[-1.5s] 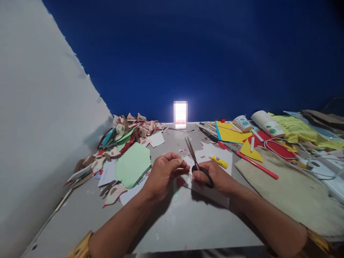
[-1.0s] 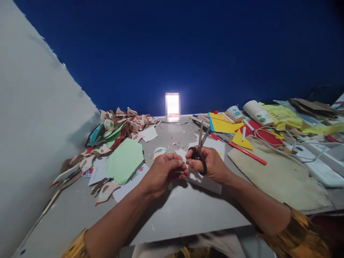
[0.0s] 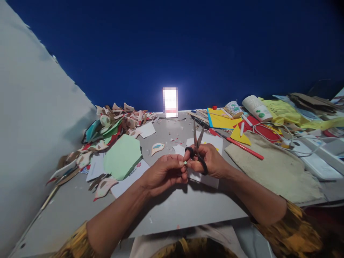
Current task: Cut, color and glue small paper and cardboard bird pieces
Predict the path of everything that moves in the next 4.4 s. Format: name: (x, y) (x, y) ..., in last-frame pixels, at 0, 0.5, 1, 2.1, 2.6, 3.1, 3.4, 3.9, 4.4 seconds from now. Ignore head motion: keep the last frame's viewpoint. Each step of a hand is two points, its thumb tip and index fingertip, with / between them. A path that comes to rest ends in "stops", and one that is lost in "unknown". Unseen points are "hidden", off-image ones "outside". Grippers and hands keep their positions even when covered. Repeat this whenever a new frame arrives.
black-handled scissors: (197, 148) (196, 148) (196, 150) (194, 150) (192, 152) (194, 149) (195, 146) (195, 145) (184, 161)
tiny light green paper piece: (185, 163) (185, 163) (186, 166) (183, 163) (184, 164) (185, 160) (185, 161) (184, 161) (173, 152)
left hand: (187, 167)/(185, 167) (187, 166)/(186, 166) (188, 169)/(185, 168) (186, 168)/(182, 165) (185, 168)/(182, 165) (187, 165)/(183, 166) (183, 162)/(184, 165) (186, 164)/(182, 165) (173, 151)/(169, 154)
right hand: (188, 167)/(187, 163) (186, 166)/(186, 163) (190, 169)/(187, 165) (187, 165)/(186, 161) (186, 169)/(184, 162) (189, 164)/(186, 158) (189, 161)/(186, 156) (186, 160)/(186, 156) (179, 176)/(189, 178)

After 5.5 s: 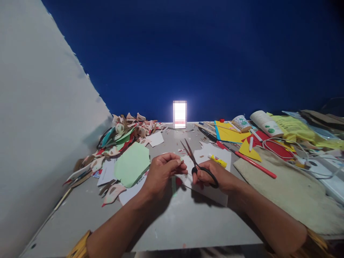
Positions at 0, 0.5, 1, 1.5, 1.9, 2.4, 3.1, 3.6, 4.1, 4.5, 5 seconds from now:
black-handled scissors: (196, 166) (192, 173) (191, 172) (191, 172) (191, 171) (191, 172) (191, 172) (193, 169) (188, 164) (184, 163) (184, 163)
right hand: (191, 179)/(197, 186) (187, 186)/(198, 190) (186, 186)/(199, 188) (186, 185)/(199, 188) (187, 184)/(198, 189) (184, 187)/(199, 188) (183, 187)/(199, 188) (186, 180)/(198, 187) (188, 175)/(186, 173) (218, 153)/(221, 153) (202, 175)/(205, 167)

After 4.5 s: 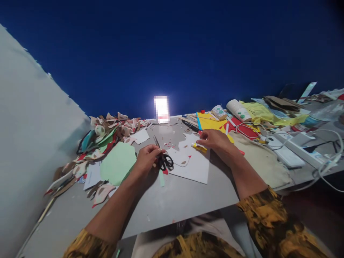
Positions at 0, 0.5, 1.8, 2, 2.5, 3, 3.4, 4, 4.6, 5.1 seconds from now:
black-handled scissors: (163, 157) (163, 157) (163, 157) (163, 157) (163, 157) (163, 157) (165, 157) (157, 150) (146, 147) (146, 147)
yellow glue stick: (199, 148) hidden (200, 144) (198, 142) (180, 153) (181, 150) (186, 146) stops
right hand: (198, 142)/(202, 142) (187, 163)/(189, 156) (194, 139)/(194, 139) (197, 144)/(200, 143) (175, 157)/(177, 154) (178, 152)/(180, 150) (181, 148)/(183, 148) stops

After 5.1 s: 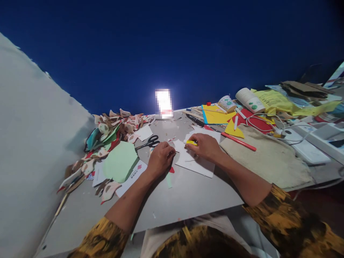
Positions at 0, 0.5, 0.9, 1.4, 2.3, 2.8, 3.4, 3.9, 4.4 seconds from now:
yellow glue stick: (191, 143) (191, 143) (186, 147) (182, 151) (184, 149) (181, 151) hidden hidden (198, 133)
right hand: (187, 145)/(190, 145) (187, 145)/(190, 145) (182, 151)/(183, 149) (179, 154)/(182, 152) (180, 152)/(182, 151) (181, 154)/(182, 152) (183, 154)/(179, 155) (180, 153)/(179, 156) (192, 135)/(193, 132)

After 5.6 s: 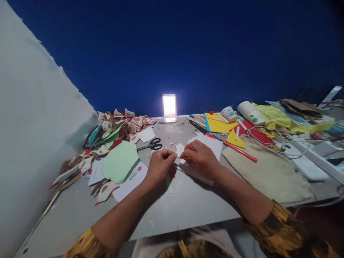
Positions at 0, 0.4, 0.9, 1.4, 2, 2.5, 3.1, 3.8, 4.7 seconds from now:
yellow glue stick: (187, 158) (199, 144) (210, 155) stops
white bird cutout with red beak: (191, 160) (191, 160) (191, 160) (193, 166) (191, 167) (195, 165) (185, 157) (177, 156) (178, 155)
left hand: (179, 156)/(176, 160) (179, 156)/(175, 159) (189, 162)/(185, 164) (186, 160)/(183, 162) (183, 163)/(183, 164) (186, 168)/(189, 164) (176, 151)/(176, 151) (178, 153)/(174, 156) (175, 150)/(175, 154)
right hand: (184, 157)/(182, 159) (195, 148)/(196, 145) (202, 156)/(202, 162) (194, 162)/(191, 158) (191, 163)/(189, 163) (193, 160)/(193, 161) (188, 154)/(186, 153) (176, 160)/(179, 161) (178, 160)/(182, 160)

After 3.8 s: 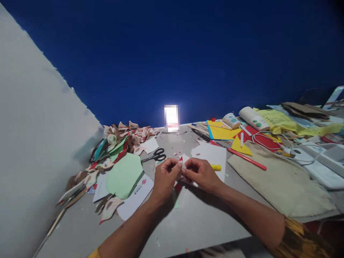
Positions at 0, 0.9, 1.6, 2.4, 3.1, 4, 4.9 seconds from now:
white bird cutout with red beak: (182, 168) (183, 166) (183, 169) (183, 167) (186, 167) (201, 161) (202, 177)
left hand: (183, 164)/(179, 167) (179, 160)/(180, 165) (183, 168)/(180, 171) (179, 161)/(180, 166) (186, 166)/(182, 169) (175, 188)/(176, 188) (179, 168)/(179, 166)
right hand: (182, 172)/(184, 172) (183, 171)/(187, 171) (181, 175)/(185, 175) (183, 170)/(188, 171) (189, 160)/(187, 168) (202, 159)/(203, 160) (206, 175)/(206, 177)

